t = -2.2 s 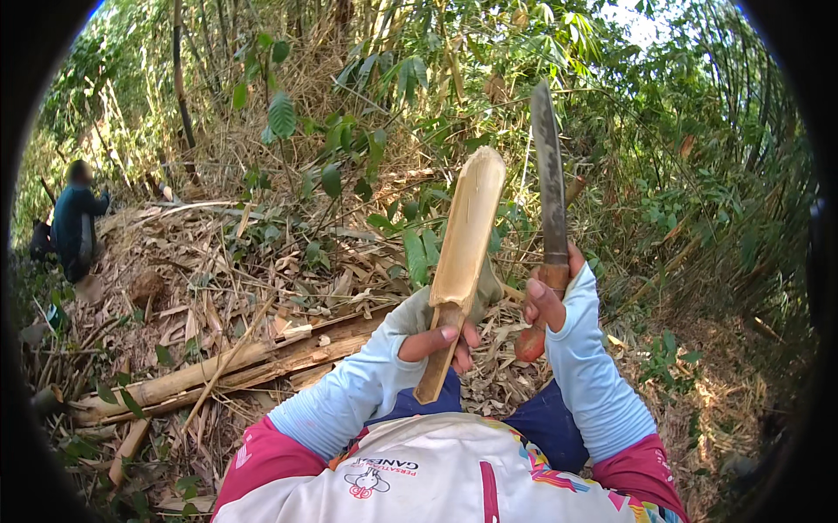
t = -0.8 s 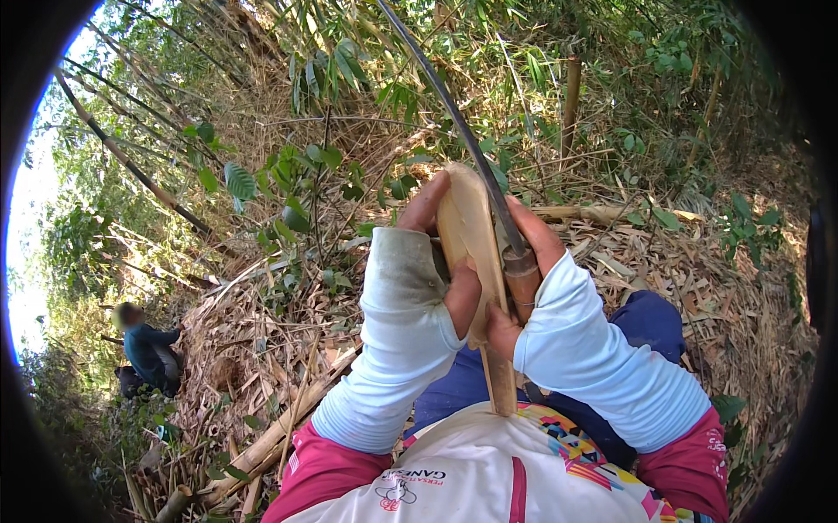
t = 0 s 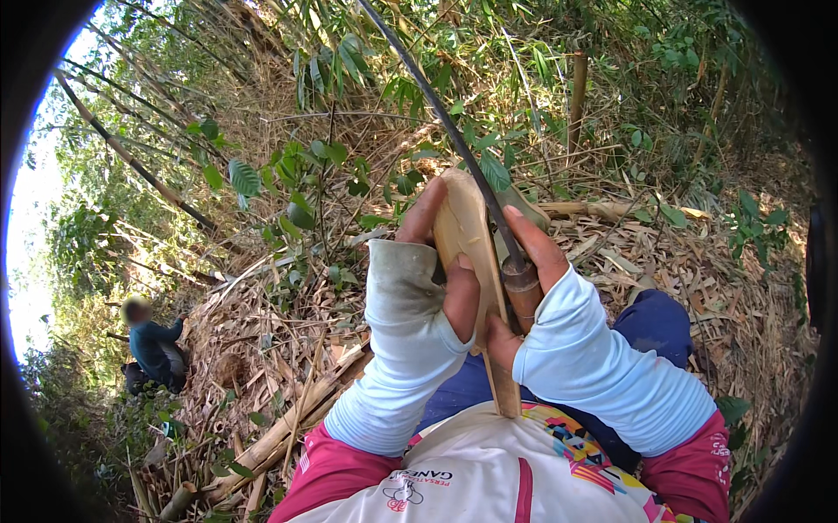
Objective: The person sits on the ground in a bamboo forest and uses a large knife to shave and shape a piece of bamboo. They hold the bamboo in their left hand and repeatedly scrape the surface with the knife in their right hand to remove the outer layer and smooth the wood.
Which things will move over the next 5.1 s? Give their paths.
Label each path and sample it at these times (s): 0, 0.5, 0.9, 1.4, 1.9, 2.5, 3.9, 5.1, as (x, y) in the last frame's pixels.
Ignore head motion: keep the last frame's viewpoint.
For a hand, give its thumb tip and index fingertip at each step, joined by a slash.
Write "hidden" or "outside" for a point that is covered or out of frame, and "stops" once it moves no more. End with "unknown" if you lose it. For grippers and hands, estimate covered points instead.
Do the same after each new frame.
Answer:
carved bamboo scoop: (481, 281) (477, 280) (478, 283) (475, 286) (469, 295) (475, 285) stops
large knife with wooden handle: (473, 167) (469, 175) (470, 174) (477, 166) (454, 178) (463, 169) (490, 173) (507, 179)
left hand: (463, 257)/(417, 186) (452, 265)/(412, 196) (462, 254)/(420, 195) (487, 269)/(426, 196) (425, 213)/(404, 182) (463, 262)/(431, 180) (484, 313)/(453, 250) (510, 347)/(483, 276)

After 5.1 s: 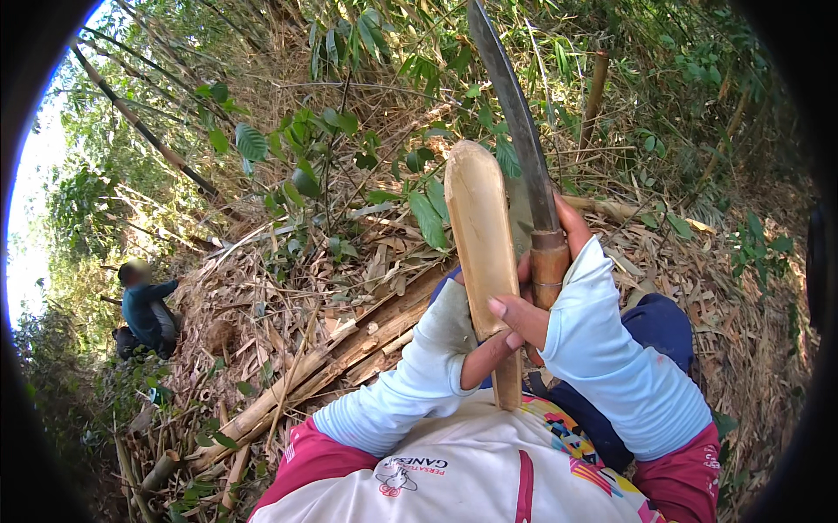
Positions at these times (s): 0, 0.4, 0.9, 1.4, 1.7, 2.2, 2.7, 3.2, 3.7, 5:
carved bamboo scoop: (487, 261) (466, 243) (394, 224) (387, 255) (429, 285) (419, 278) (431, 294) (449, 303) (488, 310) (476, 310)
large knife with wooden handle: (532, 160) (595, 137) (551, 140) (577, 254) (643, 284) (642, 359) (635, 362) (643, 371) (654, 366) (648, 339)
left hand: (518, 333)/(496, 257) (501, 301)/(475, 255) (428, 272)/(393, 219) (425, 313)/(392, 246) (455, 352)/(450, 291) (478, 415)/(445, 312) (486, 449)/(424, 313) (485, 453)/(439, 331) (503, 453)/(470, 336) (498, 426)/(476, 339)
right hand: (499, 303)/(542, 203) (555, 245)/(604, 173) (617, 248)/(625, 193) (649, 297)/(653, 270) (682, 340)/(692, 316) (710, 380)/(715, 352) (755, 369)/(753, 338) (760, 372)/(765, 349) (780, 359)/(769, 327) (765, 350)/(750, 287)

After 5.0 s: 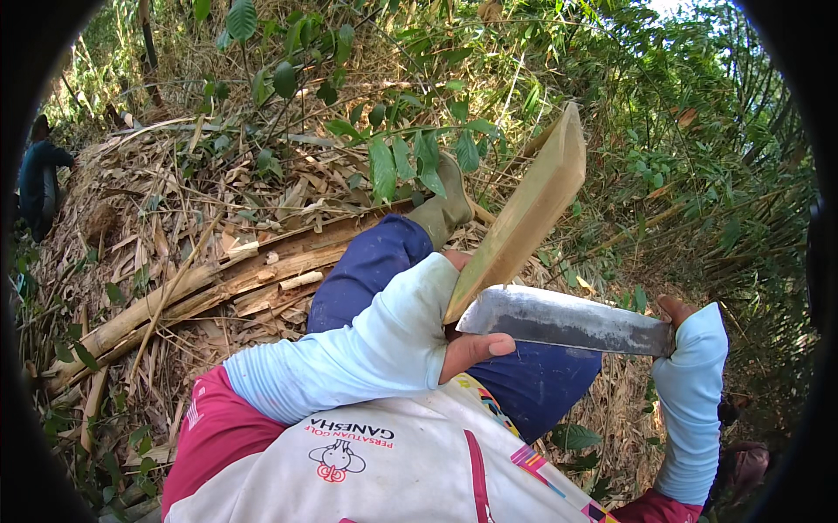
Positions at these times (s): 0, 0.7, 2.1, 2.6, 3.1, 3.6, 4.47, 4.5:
carved bamboo scoop: (507, 246) (495, 241) (515, 255) (476, 227) (464, 222) (474, 232) (463, 229) (463, 229)
large knife with wooden handle: (580, 324) (586, 319) (609, 315) (592, 283) (578, 294) (577, 308) (566, 310) (566, 310)
left hand: (504, 355)/(489, 273) (499, 336)/(476, 258) (512, 352)/(486, 272) (496, 287)/(464, 243) (483, 304)/(455, 224) (494, 321)/(464, 240) (486, 326)/(454, 224) (486, 326)/(455, 227)
right hand: (670, 349)/(668, 304) (679, 362)/(672, 319) (714, 333)/(710, 295) (677, 294)/(708, 267) (667, 342)/(677, 285) (678, 332)/(679, 303) (656, 364)/(661, 315) (657, 363)/(660, 314)

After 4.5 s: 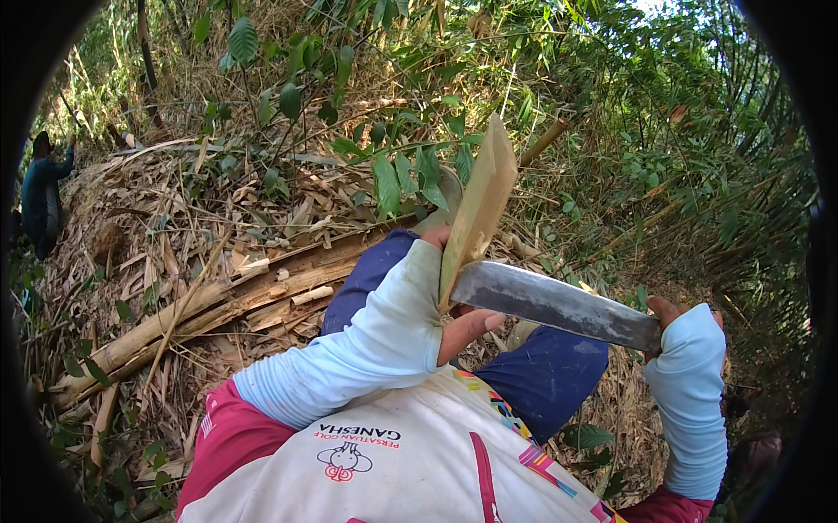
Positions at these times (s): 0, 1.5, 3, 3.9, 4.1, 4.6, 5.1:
carved bamboo scoop: (471, 235) (480, 231) (480, 235) (437, 263) (426, 253) (413, 239) (421, 247)
large knife with wooden handle: (570, 307) (574, 313) (565, 306) (689, 206) (654, 223) (522, 306) (523, 316)
left hand: (497, 322)/(464, 234) (495, 320)/(472, 203) (485, 306)/(468, 224) (469, 312)/(442, 264) (453, 286)/(433, 238) (390, 202)/(421, 205) (393, 241)/(416, 242)
right hand: (659, 351)/(658, 304) (659, 369)/(673, 317) (630, 363)/(659, 316) (702, 266)/(708, 265) (676, 300)/(678, 295) (582, 355)/(606, 319) (591, 362)/(617, 318)

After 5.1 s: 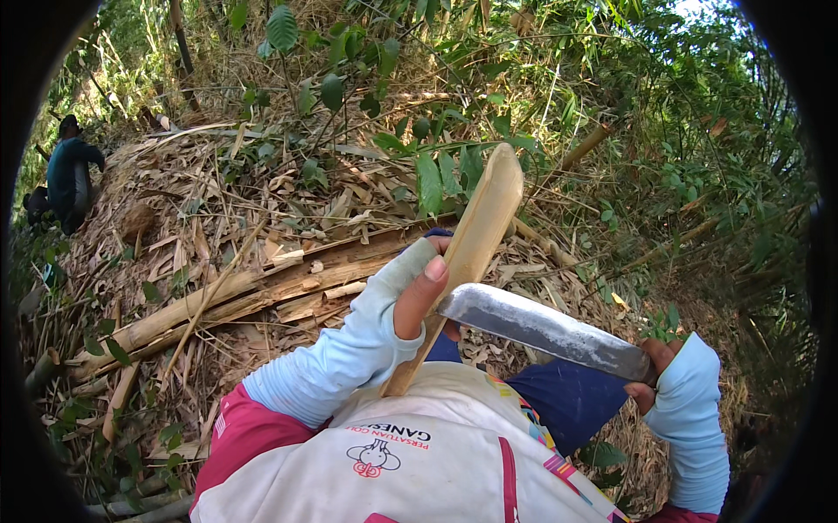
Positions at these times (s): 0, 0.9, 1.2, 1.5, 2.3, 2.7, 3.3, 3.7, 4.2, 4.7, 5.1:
carved bamboo scoop: (467, 259) (489, 291) (475, 269) (473, 266) (504, 284) (517, 279) (425, 249) (370, 249) (366, 243) (446, 251) (444, 247)
large knife with wooden handle: (560, 335) (651, 250) (697, 247) (567, 344) (588, 335) (602, 315) (660, 259) (686, 227) (640, 217) (495, 321) (489, 331)
left hand: (440, 254)/(461, 251) (474, 328)/(476, 299) (457, 304)/(466, 279) (447, 290)/(463, 271) (473, 322)/(490, 299) (490, 308)/(501, 294) (422, 252)/(438, 242) (382, 247)/(387, 232) (381, 235)/(378, 222) (467, 329)/(441, 252) (467, 346)/(432, 247)
right hand: (621, 389)/(652, 346) (700, 329)/(715, 295) (713, 338)/(725, 315) (624, 396)/(652, 352) (650, 378)/(675, 334) (673, 357)/(683, 314) (653, 261)/(657, 232) (628, 241)/(626, 226) (593, 282)/(604, 268) (564, 340)/(569, 321) (564, 342)/(569, 319)

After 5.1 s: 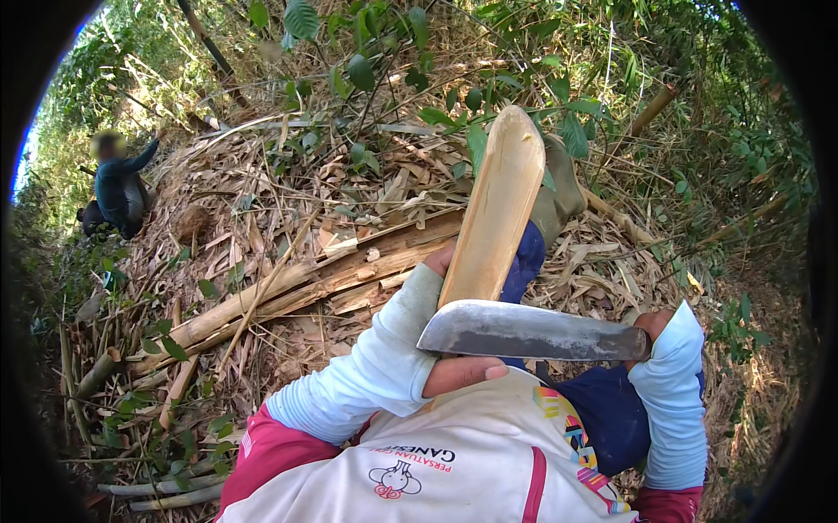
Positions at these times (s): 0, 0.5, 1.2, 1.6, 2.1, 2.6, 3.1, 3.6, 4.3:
carved bamboo scoop: (483, 251) (473, 248) (476, 250) (473, 251) (469, 254) (461, 262) (480, 253) (494, 258) (489, 263)
large knife with wooden handle: (547, 335) (547, 337) (548, 330) (548, 327) (548, 326) (548, 322) (574, 311) (589, 293) (587, 287)
left hand: (504, 377)/(473, 248) (499, 383)/(461, 240) (502, 370)/(465, 248) (498, 366)/(463, 246) (497, 359)/(461, 256) (495, 346)/(464, 278) (493, 336)/(468, 260) (506, 329)/(479, 264) (501, 327)/(487, 257)
right hand: (629, 352)/(638, 328) (629, 350)/(636, 330) (633, 352)/(638, 330) (631, 348)/(639, 326) (633, 347)/(641, 329) (636, 344)/(644, 329) (639, 331)/(649, 317) (642, 325)/(651, 312) (645, 324)/(654, 310)

